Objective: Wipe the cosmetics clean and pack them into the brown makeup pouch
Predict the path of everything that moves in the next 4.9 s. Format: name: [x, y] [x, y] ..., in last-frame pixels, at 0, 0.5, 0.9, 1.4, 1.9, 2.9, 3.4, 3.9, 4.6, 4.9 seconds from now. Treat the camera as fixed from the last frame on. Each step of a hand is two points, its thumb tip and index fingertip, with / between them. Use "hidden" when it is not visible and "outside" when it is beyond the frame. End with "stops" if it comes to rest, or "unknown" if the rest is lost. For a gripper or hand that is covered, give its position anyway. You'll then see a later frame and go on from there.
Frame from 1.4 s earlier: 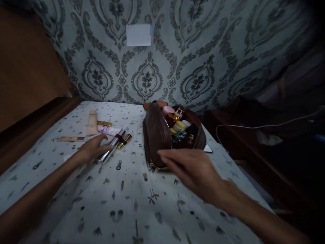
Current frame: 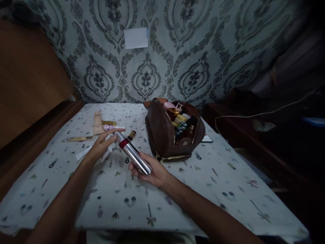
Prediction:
silver bottle with red band: [134, 154] [129, 150] [129, 152] [129, 153] [129, 150] [130, 154] [137, 162] [198, 134] [219, 110] [185, 113]
white wipe: [110, 145] [106, 149] [105, 148] [104, 150] [104, 149] [107, 152] [126, 141] [144, 139] [165, 137] [166, 136]
left hand: [119, 134]/[124, 131] [116, 131]/[120, 134] [116, 135]/[116, 142] [117, 138]/[116, 143] [117, 141]/[120, 132] [118, 138]/[118, 137] [139, 132]/[138, 132] [175, 134]/[176, 126] [169, 139]/[172, 130] [169, 138]/[174, 129]
right hand: [137, 148]/[130, 159] [131, 159]/[130, 146] [130, 162]/[129, 148] [130, 162]/[129, 148] [131, 159]/[130, 147] [135, 156]/[128, 150] [137, 163]/[132, 155] [215, 124]/[222, 105] [229, 106]/[260, 83] [186, 114]/[196, 98]

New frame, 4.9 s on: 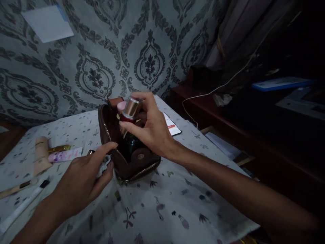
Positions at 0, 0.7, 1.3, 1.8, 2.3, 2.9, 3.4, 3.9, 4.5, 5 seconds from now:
silver bottle with red band: [128, 119] [131, 126] [134, 129] [134, 125] stops
white wipe: [105, 163] [107, 161] [103, 168] [68, 186] [66, 187] [62, 191] [60, 188] [11, 206] hidden hidden
left hand: [111, 163]/[117, 146] [111, 161]/[120, 145] [108, 164]/[119, 143] [78, 179]/[89, 159] [72, 185]/[83, 168] [68, 188]/[79, 171] [68, 185]/[78, 175] [2, 184]/[18, 175] [84, 173]/[81, 167] [78, 173]/[80, 168]
right hand: [121, 124]/[127, 98] [135, 118]/[133, 123] [139, 119]/[133, 117] [137, 105]/[131, 101] [127, 103]/[123, 103] [131, 108]/[126, 107] [115, 117]/[114, 121] [118, 120]/[117, 120] unknown

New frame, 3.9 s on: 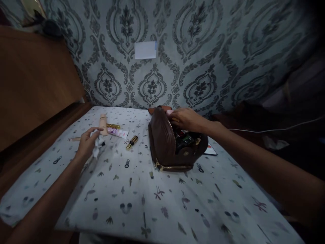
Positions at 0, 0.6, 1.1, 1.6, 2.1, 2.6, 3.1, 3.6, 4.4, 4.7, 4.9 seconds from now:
beige cosmetic tube: [103, 124] [103, 124] [103, 124] [103, 124] [103, 124] [103, 124] [110, 124] [130, 157] [128, 165] [135, 157] [140, 151]
small black and gold bottle: [132, 142] [132, 142] [132, 142] [130, 144] [127, 142] [127, 142] [124, 144] [122, 145] stops
white wipe: [97, 145] hidden hidden hidden hidden [96, 134] [99, 138] [110, 146] [124, 153] [132, 156] [135, 160]
left hand: [101, 131]/[102, 130] [134, 148]/[131, 143] [128, 147]/[127, 145] [125, 143]/[126, 144] [103, 126]/[99, 124] [104, 128]/[97, 126] [109, 130]/[103, 128] [115, 130]/[119, 135] [124, 137]/[130, 137] [133, 147]/[134, 139] [137, 151]/[138, 144]

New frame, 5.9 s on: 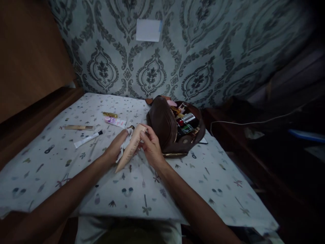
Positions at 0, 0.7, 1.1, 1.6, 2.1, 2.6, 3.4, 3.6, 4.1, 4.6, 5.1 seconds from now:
beige cosmetic tube: [132, 146] [137, 139] [135, 138] [138, 136] [133, 143] [131, 145] [167, 137] [221, 118] [236, 99] [196, 106] [189, 108]
white wipe: [124, 146] [136, 148] [130, 148] [137, 140] [123, 154] [105, 138] [123, 114] [157, 113] [166, 114] hidden hidden
left hand: [130, 128]/[135, 134] [138, 150]/[137, 131] [137, 149]/[135, 138] [143, 141]/[138, 125] [124, 157]/[127, 143] [110, 126]/[109, 129] [133, 106]/[134, 109] [163, 111]/[169, 108] [169, 115]/[173, 112] [169, 114]/[175, 111] [170, 114]/[177, 112]
right hand: [140, 132]/[139, 126] [144, 129]/[142, 126] [145, 129]/[141, 126] [144, 131]/[143, 129] [142, 131]/[139, 129] [145, 139]/[148, 140] [199, 140]/[191, 135] [269, 122]/[260, 113] [255, 99]/[258, 87] [199, 107]/[197, 98] [192, 108]/[187, 102]

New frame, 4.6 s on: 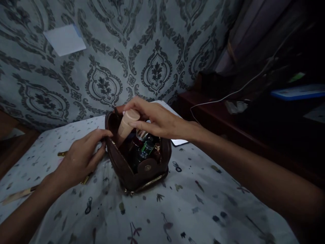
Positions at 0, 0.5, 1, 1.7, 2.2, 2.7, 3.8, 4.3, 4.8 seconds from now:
beige cosmetic tube: [126, 127] [125, 130] [129, 132] [130, 135] [129, 134] [134, 129] [132, 131] [135, 130] [129, 135]
left hand: [106, 146]/[114, 137] [107, 144]/[118, 135] [104, 145]/[117, 135] [103, 145]/[117, 133] [105, 145]/[118, 132] [125, 132]/[127, 125] [126, 123]/[133, 115] [101, 131]/[104, 125] [100, 141]/[112, 132]
right hand: [130, 127]/[123, 115] [126, 129]/[118, 122] [131, 131]/[129, 125] [128, 124]/[128, 127] [130, 153]/[126, 122] [134, 143]/[127, 115] [132, 146]/[132, 121] [131, 110]/[134, 118] [133, 123]/[125, 118]

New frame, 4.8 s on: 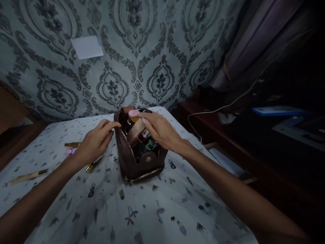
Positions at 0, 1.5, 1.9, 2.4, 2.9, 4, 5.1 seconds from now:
left hand: [113, 132]/[123, 126] [108, 136]/[114, 123] [71, 149]/[77, 151] [88, 170]/[90, 168] [81, 168]/[85, 167] [38, 177]/[47, 172] [51, 156]/[63, 155]
right hand: [143, 120]/[135, 116] [146, 126]/[139, 122] [122, 168]/[104, 165] [99, 170]/[90, 160] [91, 170]/[87, 165] [91, 170]/[92, 166] [83, 168]/[88, 162]

